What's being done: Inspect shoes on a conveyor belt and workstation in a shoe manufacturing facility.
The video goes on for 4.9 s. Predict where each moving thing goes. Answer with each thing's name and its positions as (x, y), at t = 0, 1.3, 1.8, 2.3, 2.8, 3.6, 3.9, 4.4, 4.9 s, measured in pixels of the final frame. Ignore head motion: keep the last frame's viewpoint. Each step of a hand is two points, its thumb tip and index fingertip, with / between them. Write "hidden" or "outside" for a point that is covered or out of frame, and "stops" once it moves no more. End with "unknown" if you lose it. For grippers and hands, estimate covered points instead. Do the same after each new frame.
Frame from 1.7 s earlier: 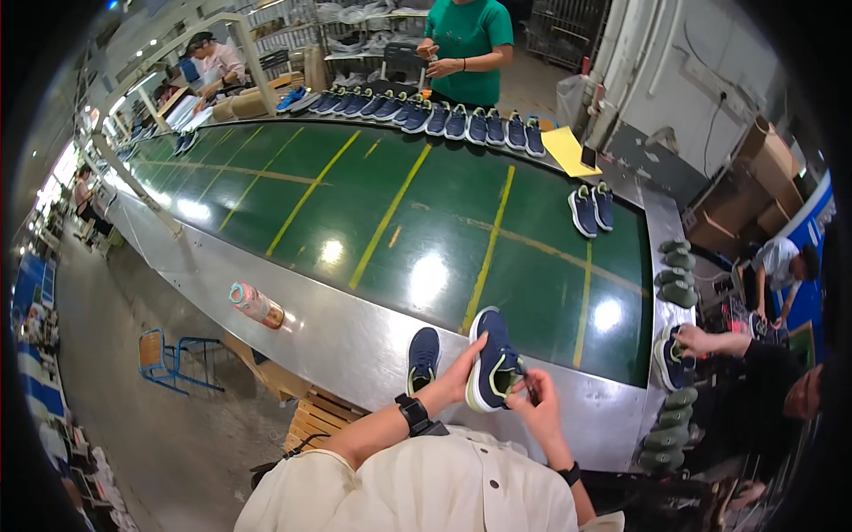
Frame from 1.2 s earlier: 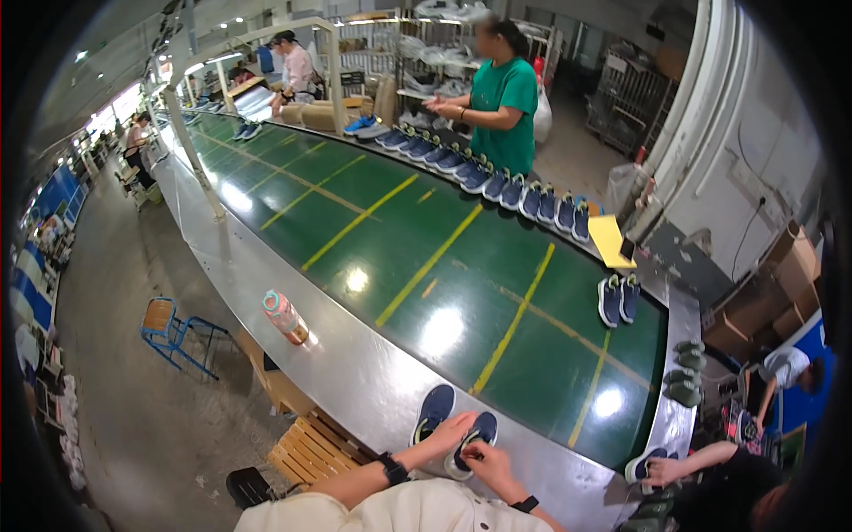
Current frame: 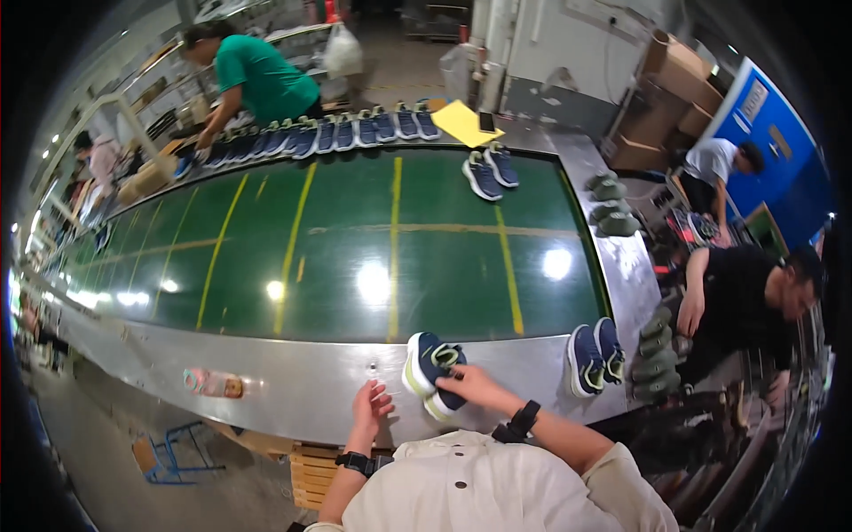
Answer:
navy sneaker with lime lining: (423, 364) (545, 175) stops
navy sneaker with lime lining: (447, 379) (525, 180) stops
navy sneaker with lime lining: (584, 360) (584, 360) (584, 360) (581, 359) (583, 363) (427, 377) (423, 358) (410, 363) (400, 371)
navy sneaker with lime lining: (608, 350) (608, 350) (608, 350) (606, 352) (611, 356) (462, 369) (464, 373) (464, 373) (475, 371)
small black thread snips: hidden (582, 267) hidden hidden hidden (485, 399) (491, 373) (508, 369) hidden
left hand: (373, 383)/(381, 382) (401, 393)/(393, 401) (400, 390)/(397, 395) (395, 408)/(394, 409) (383, 418)/(382, 416) (413, 363)/(426, 363) (406, 345)/(420, 340) (394, 339)/(426, 335) (401, 354)/(428, 341)
right hand: (441, 384)/(446, 379) (574, 267)/(567, 269) (590, 402)/(594, 394) (581, 394)/(588, 379) (586, 394)/(594, 387) (469, 403)/(473, 398) (481, 381)/(483, 362) (491, 379)/(498, 361) (485, 389)/(487, 374)

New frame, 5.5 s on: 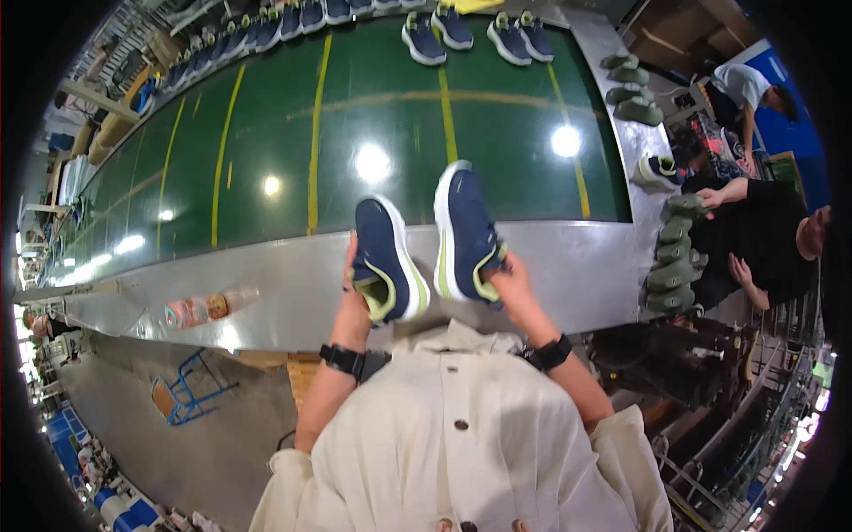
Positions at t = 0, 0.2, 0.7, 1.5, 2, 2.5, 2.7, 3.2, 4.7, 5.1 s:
navy sneaker with lime lining: (386, 259) (414, 264) (422, 268) (429, 270) (538, 147) (588, 64) (556, 40) stops
navy sneaker with lime lining: (466, 234) (453, 260) (459, 262) (461, 254) (533, 183) (567, 74) (537, 44) stops
small black thread snips: hidden hidden (535, 272) (539, 278) (539, 278) (539, 278) (539, 278) hidden (551, 281) (595, 238)
left hand: (357, 251)/(376, 242) (394, 248)/(408, 247) (407, 262)/(402, 267) (411, 262)/(415, 272) (422, 275)/(387, 245) (428, 296)/(378, 266) (423, 288)/(381, 260) (427, 286)/(382, 258) (391, 282)/(380, 242) (394, 286)/(383, 245)
right hand: (481, 270)/(481, 246) (472, 284)/(474, 267) (529, 284)/(540, 266) (444, 319)/(444, 296) (561, 142)/(548, 151) (584, 47)/(573, 48) (567, 47)/(560, 49) (526, 230)/(520, 233) (536, 289)/(537, 288) (580, 248)/(589, 235)

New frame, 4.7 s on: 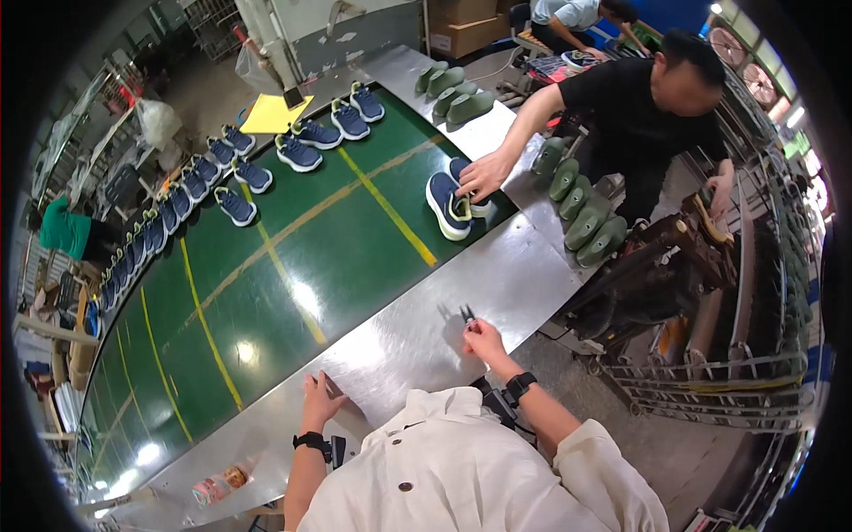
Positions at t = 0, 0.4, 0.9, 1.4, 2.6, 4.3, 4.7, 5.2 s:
navy sneaker with lime lining: (447, 206) (447, 206) (443, 216) (392, 299) (282, 331) (266, 339) stops
navy sneaker with lime lining: (469, 181) (469, 181) (459, 189) (401, 276) (333, 405) stops
small black thread snips: (470, 319) (483, 255) hidden hidden (363, 329) (331, 337) (339, 334) (333, 351)
left hand: (346, 399)/(320, 371) (350, 401)/(322, 372) (358, 404)/(329, 378) (376, 360)/(348, 348) (316, 367)/(260, 338) (309, 379)/(238, 363) (311, 377)/(239, 363) (314, 372)/(247, 357)
right hand: (466, 333)/(467, 331) (479, 272)/(480, 255) (466, 247)/(467, 230) (424, 319)/(431, 298) (360, 334)/(352, 314) (341, 345)/(335, 324) (340, 341)/(338, 324) (337, 359)/(329, 334)

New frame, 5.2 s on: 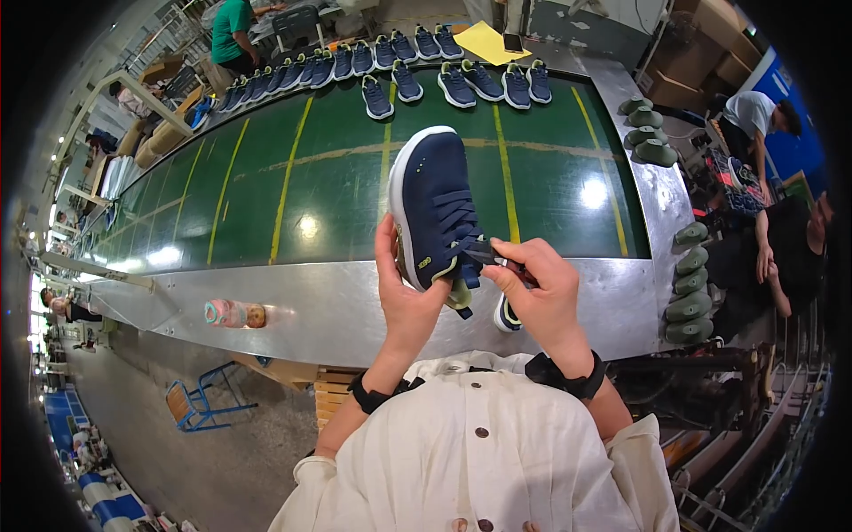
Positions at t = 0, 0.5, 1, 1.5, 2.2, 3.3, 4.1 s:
navy sneaker with lime lining: (434, 215) (440, 223) (430, 246) (426, 293) (422, 285) (434, 297) (474, 242)
navy sneaker with lime lining: (507, 314) (507, 314) (507, 314) (522, 281) (466, 244) (471, 274) (495, 242)
small black thread snips: (498, 261) (490, 259) (545, 272) (528, 277) (492, 286) (554, 310) (554, 310)
left hand: (451, 269)/(393, 215) (453, 278)/(399, 222) (409, 265)/(442, 246) (424, 308)/(410, 279) (454, 248)/(465, 236) (429, 275)/(416, 258) (350, 171)/(339, 179)
right hand: (491, 271)/(501, 245) (485, 267)/(493, 250) (539, 276)/(540, 273) (520, 306)/(528, 288) (499, 288)/(501, 260) (464, 325)/(454, 311) (475, 246)/(484, 250)

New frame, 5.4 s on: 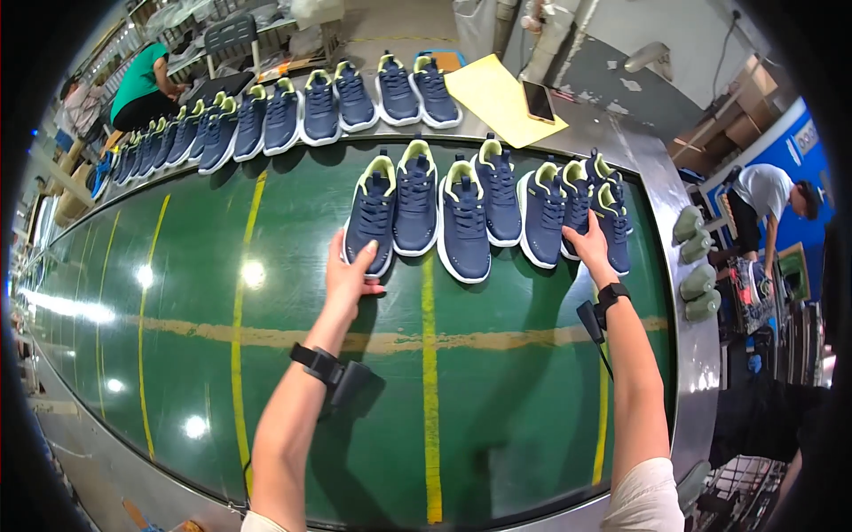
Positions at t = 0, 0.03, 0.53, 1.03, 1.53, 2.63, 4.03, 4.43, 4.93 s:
navy sneaker with lime lining: (575, 202) (583, 203) (622, 210) (608, 221) stops
navy sneaker with lime lining: (371, 215) (384, 214) (450, 203) (430, 205) (384, 205) stops
navy sneaker with lime lining: (415, 198) (429, 198) (425, 247) stops
left hand: (363, 241)/(340, 229) (380, 242)/(355, 231) (444, 232)/(411, 222) (431, 233)/(389, 228) (436, 522)/(432, 499) outside stops
right hand: (559, 225)/(582, 203) (568, 227)/(591, 206) (606, 237)/(622, 220) (606, 357)/(617, 337) (601, 347)/(611, 328) (572, 501)/(582, 492) (540, 517)/(553, 511) stops

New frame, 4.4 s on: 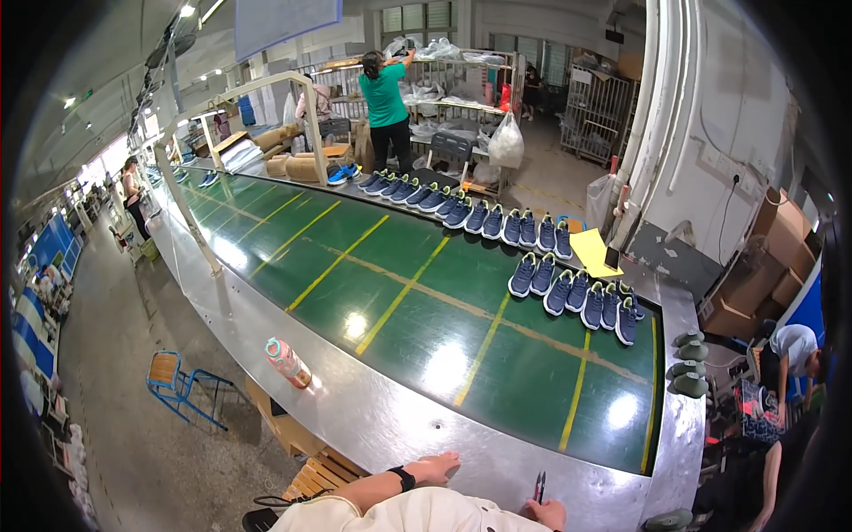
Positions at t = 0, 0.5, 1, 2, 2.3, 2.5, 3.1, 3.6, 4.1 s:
small black thread snips: (539, 488) (538, 483) (542, 484) (547, 486) (548, 487) (546, 488) (554, 491) (559, 489) (550, 489)
right hand: (526, 506)/(539, 510) (534, 493)/(544, 496) (535, 493)/(543, 489) (539, 496)/(548, 492) (539, 497)/(547, 493) (541, 499)/(550, 494) stops

